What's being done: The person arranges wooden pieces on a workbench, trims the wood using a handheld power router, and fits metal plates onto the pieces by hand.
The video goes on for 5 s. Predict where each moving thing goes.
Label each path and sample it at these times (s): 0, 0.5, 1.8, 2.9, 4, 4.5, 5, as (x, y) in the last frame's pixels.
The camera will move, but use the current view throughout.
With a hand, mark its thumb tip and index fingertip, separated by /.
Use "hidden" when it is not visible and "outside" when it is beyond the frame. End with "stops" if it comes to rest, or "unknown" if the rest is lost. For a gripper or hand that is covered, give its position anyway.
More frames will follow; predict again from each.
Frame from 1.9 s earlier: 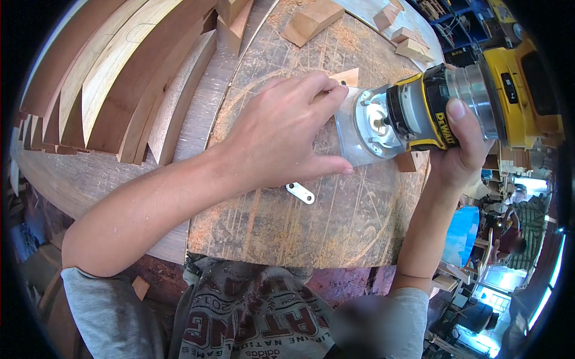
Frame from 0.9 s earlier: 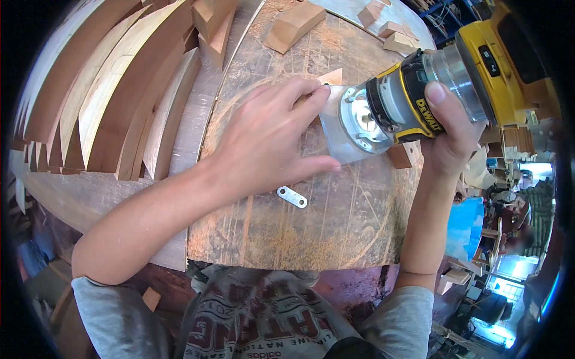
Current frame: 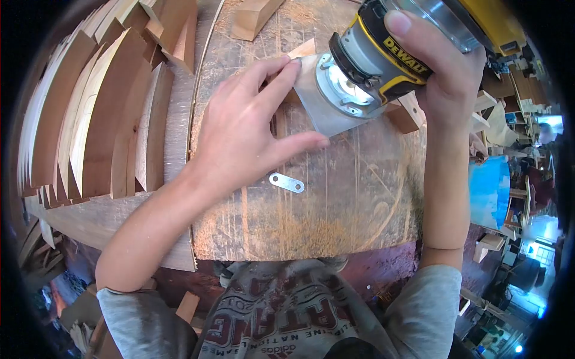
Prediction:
left hand: (309, 140)/(298, 60) (312, 140)/(300, 59) (314, 142)/(300, 61) (313, 147)/(299, 64) stops
right hand: (393, 26)/outside (392, 23)/outside (396, 31)/outside (390, 30)/outside (407, 32)/outside (400, 35)/outside (399, 38)/outside

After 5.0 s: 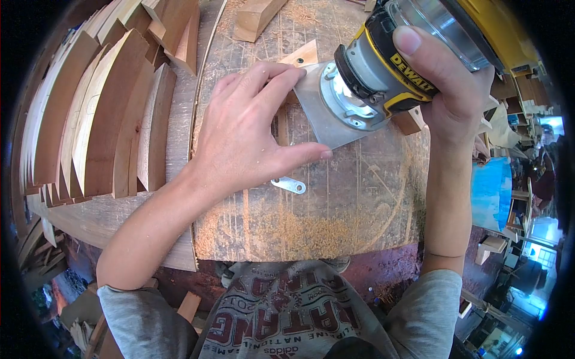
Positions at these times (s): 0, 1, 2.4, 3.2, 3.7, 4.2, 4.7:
yellow DeWalt cordless router: (411, 53) (413, 55) (485, 26) (491, 187) (487, 193) stops
small two-hole metal plate: (288, 185) (288, 185) (288, 185) (288, 185) (288, 185) (283, 183) (324, 191)
short mitered wooden piece: hidden hidden hidden (360, 95) (374, 99) (248, 171) (253, 213)
right hand: (398, 39)/outside (407, 43)/(414, 15) (427, 24)/outside (469, 200)/(492, 155) (477, 211)/(505, 187) (313, 209)/(304, 195) (336, 203)/(334, 194)

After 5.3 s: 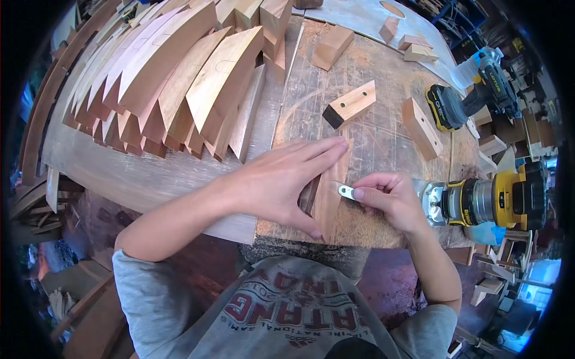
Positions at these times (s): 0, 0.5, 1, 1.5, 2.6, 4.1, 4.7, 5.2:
small two-hole metal plate: (350, 192) (340, 188) (341, 188) (339, 187) (340, 196) hidden hidden hidden
short mitered wooden piece: (331, 190) (331, 195) (332, 196) (330, 198) (327, 185) (417, 66) (423, 69) (423, 69)
short mitered wooden piece: (332, 47) (332, 47) (332, 47) (332, 47) (332, 47) hidden (343, 48) (423, 129)
left hand: (308, 228)/(341, 136) (308, 227)/(340, 137) (309, 226)/(342, 138) (310, 227)/(343, 138) (305, 212)/(337, 164) (444, 76)/(441, 44) (345, 50)/(344, 22) (412, 132)/(429, 104)
right hand: (354, 192)/(349, 187) (343, 185)/(350, 172) (346, 187)/(359, 171) (343, 186)/(353, 173) (344, 214)/(347, 200) (391, 243)/(395, 239) stops

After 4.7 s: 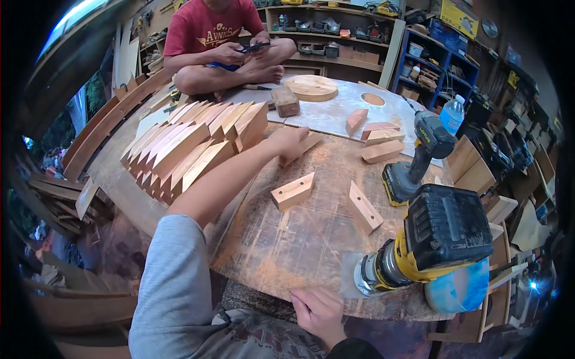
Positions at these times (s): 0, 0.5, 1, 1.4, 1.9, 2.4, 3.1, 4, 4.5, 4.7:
short mitered wooden piece: (301, 148) (326, 201) (330, 211) (330, 206) (332, 204) (333, 206) (318, 201) stops
left hand: (301, 150)/(305, 126) (313, 204)/(345, 180) (319, 210)/(328, 201) (317, 210)/(322, 190) (319, 208)/(323, 189) (326, 207)/(331, 180) (396, 257)/(428, 226) (394, 254)/(428, 223) (396, 256)/(431, 221) (396, 259)/(432, 223)
right hand: (294, 295)/(295, 291) (295, 295)/(296, 291) (296, 294)/(297, 290) (298, 294)/(298, 290) (296, 293)/(297, 288) (299, 278)/(303, 264) (396, 271)/(434, 248) (384, 262)/(420, 235) stops

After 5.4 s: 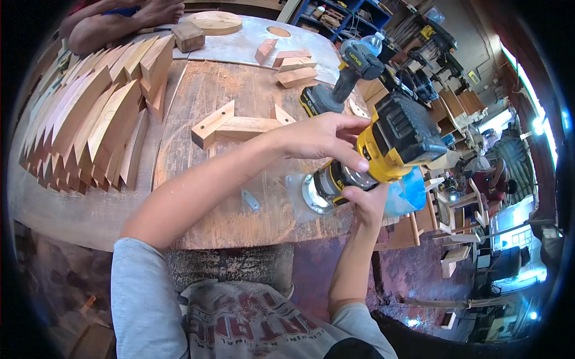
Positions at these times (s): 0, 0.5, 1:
yellow DeWalt cordless router: (368, 160) (364, 157) (366, 87)
left hand: (363, 169)/(380, 132) (326, 180)/(342, 138) (390, 111)/outside
right hand: (345, 182)/(366, 147) (346, 174)/(357, 138) (338, 99)/(350, 82)

